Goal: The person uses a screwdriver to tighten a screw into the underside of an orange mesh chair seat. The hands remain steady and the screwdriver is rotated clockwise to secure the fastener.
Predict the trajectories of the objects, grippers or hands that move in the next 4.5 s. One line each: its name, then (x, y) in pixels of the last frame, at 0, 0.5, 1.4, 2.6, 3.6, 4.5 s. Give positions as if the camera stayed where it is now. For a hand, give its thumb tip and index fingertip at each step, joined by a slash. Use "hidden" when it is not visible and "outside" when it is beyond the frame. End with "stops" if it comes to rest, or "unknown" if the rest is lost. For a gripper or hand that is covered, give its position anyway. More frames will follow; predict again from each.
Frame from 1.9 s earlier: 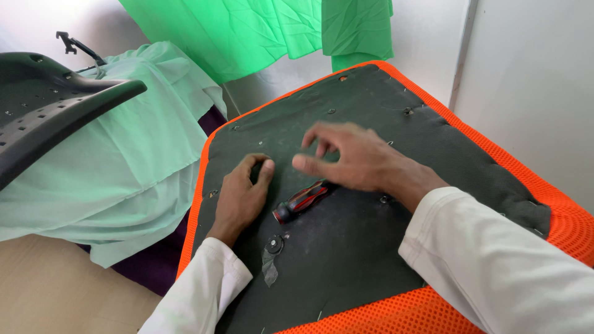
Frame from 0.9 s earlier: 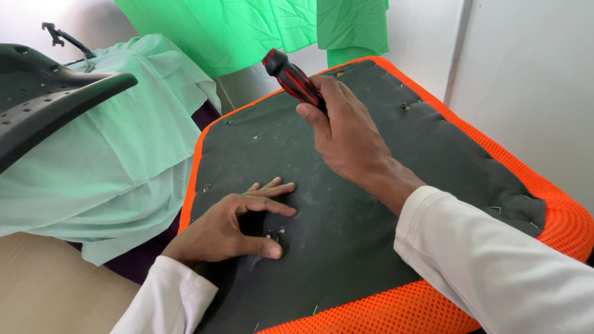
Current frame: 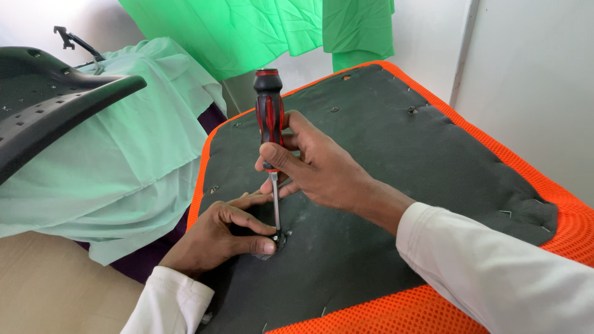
red and black screwdriver: (271, 135) (265, 137) (265, 136) (217, 159) (228, 152) (231, 151)
left hand: (270, 252)/(276, 233) (271, 250)/(275, 236) (273, 255)/(276, 241) (264, 231)/(277, 226) (274, 234)/(277, 228) (269, 234)/(279, 223)
right hand: (263, 147)/(268, 141) (256, 156)/(263, 141) (254, 156)/(262, 135) (226, 196)/(228, 143) (218, 190)/(223, 146) (225, 178)/(222, 139)

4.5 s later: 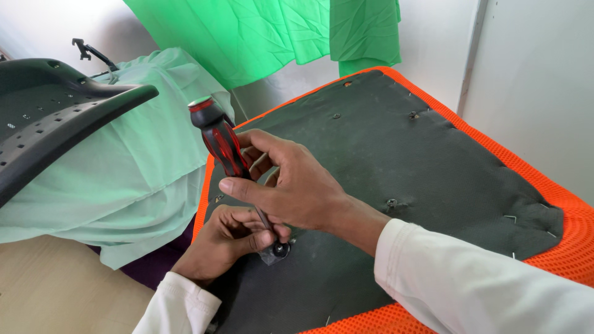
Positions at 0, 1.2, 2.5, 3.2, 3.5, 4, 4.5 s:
red and black screwdriver: (231, 160) (234, 157) (238, 153) (239, 150) (235, 154) (241, 149) (240, 149)
left hand: (271, 239)/(281, 228) (272, 237)/(280, 226) (271, 231)/(282, 222) (270, 229)/(286, 219) (269, 229)/(286, 223) (269, 228)/(288, 219) (270, 229)/(287, 217)
right hand: (226, 185)/(224, 148) (228, 181)/(226, 129) (228, 180)/(232, 120) (236, 158)/(232, 106) (231, 179)/(233, 113) (234, 178)/(239, 112) (225, 182)/(236, 116)

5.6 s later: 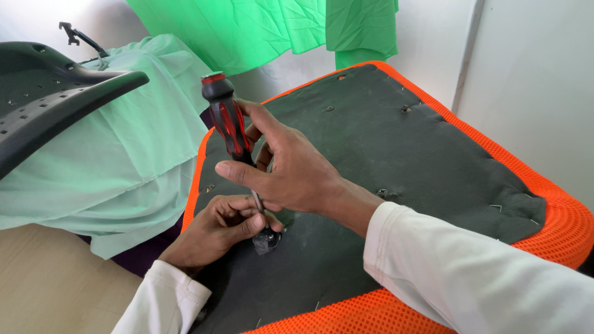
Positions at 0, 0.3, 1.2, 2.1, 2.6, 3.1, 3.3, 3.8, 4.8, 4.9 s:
red and black screwdriver: (236, 137) (236, 137) (234, 138) (229, 142) (227, 143) (225, 145) (223, 147) (221, 151) (223, 148) (222, 147)
left hand: (263, 220)/(281, 209) (263, 221)/(280, 209) (260, 218)/(279, 208) (264, 224)/(272, 216) (265, 222)/(273, 217) (265, 223)/(273, 221) (265, 226)/(271, 222) (262, 224)/(266, 222) stops
right hand: (219, 173)/(229, 98) (222, 171)/(233, 100) (223, 168)/(230, 99) (221, 175)/(225, 112) (220, 174)/(223, 115) (217, 181)/(224, 133) (215, 182)/(220, 142) (211, 191)/(218, 157) (214, 183)/(219, 153) (220, 179)/(221, 132)

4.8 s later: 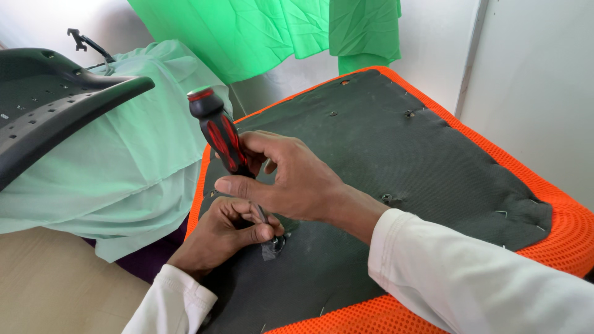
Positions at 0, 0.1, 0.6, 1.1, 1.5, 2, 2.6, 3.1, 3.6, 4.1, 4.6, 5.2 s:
red and black screwdriver: (229, 152) (229, 151) (230, 149) (230, 152) (235, 150) (241, 149) (228, 152) (230, 152) (230, 153) (230, 154) (230, 156) (225, 157)
left hand: (271, 232)/(267, 231) (272, 232)/(269, 229) (273, 232)/(272, 230) (274, 234)/(274, 231) (272, 231)/(276, 230) (271, 229)/(276, 231) (272, 231)/(279, 228) (271, 233)/(273, 230) (273, 233)/(278, 230) (274, 231)/(282, 225) (271, 235)/(269, 233) (274, 238)/(271, 232)
right hand: (221, 188)/(225, 158) (227, 183)/(228, 137) (227, 178)/(226, 116) (230, 181)/(228, 124) (226, 187)/(230, 140) (225, 187)/(229, 141) (225, 185)/(224, 139) (222, 194)/(227, 157) (226, 188)/(229, 158) (222, 190)/(229, 152) (222, 196)/(223, 160) (226, 194)/(223, 148)

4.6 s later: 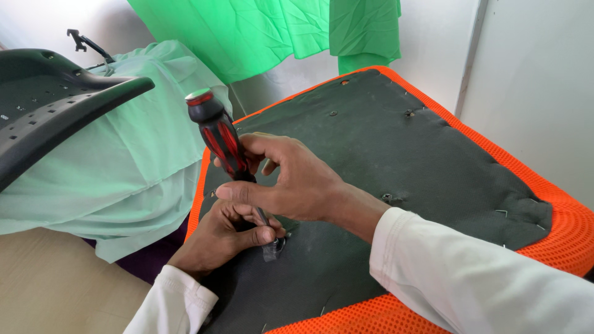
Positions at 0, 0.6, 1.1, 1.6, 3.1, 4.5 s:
right hand: (221, 196)/(222, 160) (226, 194)/(222, 148) (221, 194)/(224, 164) (224, 192)/(221, 162) (236, 186)/(220, 150) (235, 182)/(223, 149)

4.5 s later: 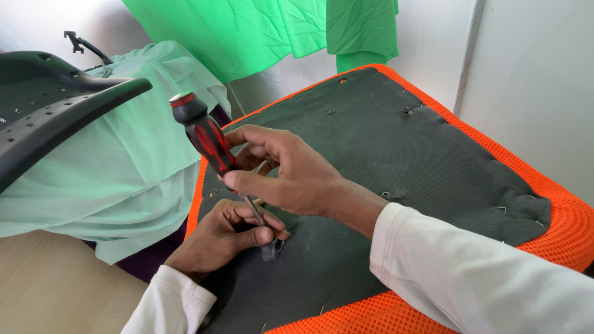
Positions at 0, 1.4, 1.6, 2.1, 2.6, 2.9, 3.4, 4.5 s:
left hand: (269, 236)/(277, 229) (269, 235)/(277, 230) (273, 236)/(274, 221) (273, 239)/(272, 221) (271, 238)/(272, 222) (276, 239)/(267, 230) (274, 239)/(271, 218) (277, 241)/(271, 217)
right hand: (230, 182)/(218, 149) (227, 189)/(217, 161) (222, 198)/(218, 171) (223, 199)/(219, 173) (223, 196)/(222, 174) (218, 194)/(219, 163) (220, 203)/(221, 177) (225, 198)/(215, 170)

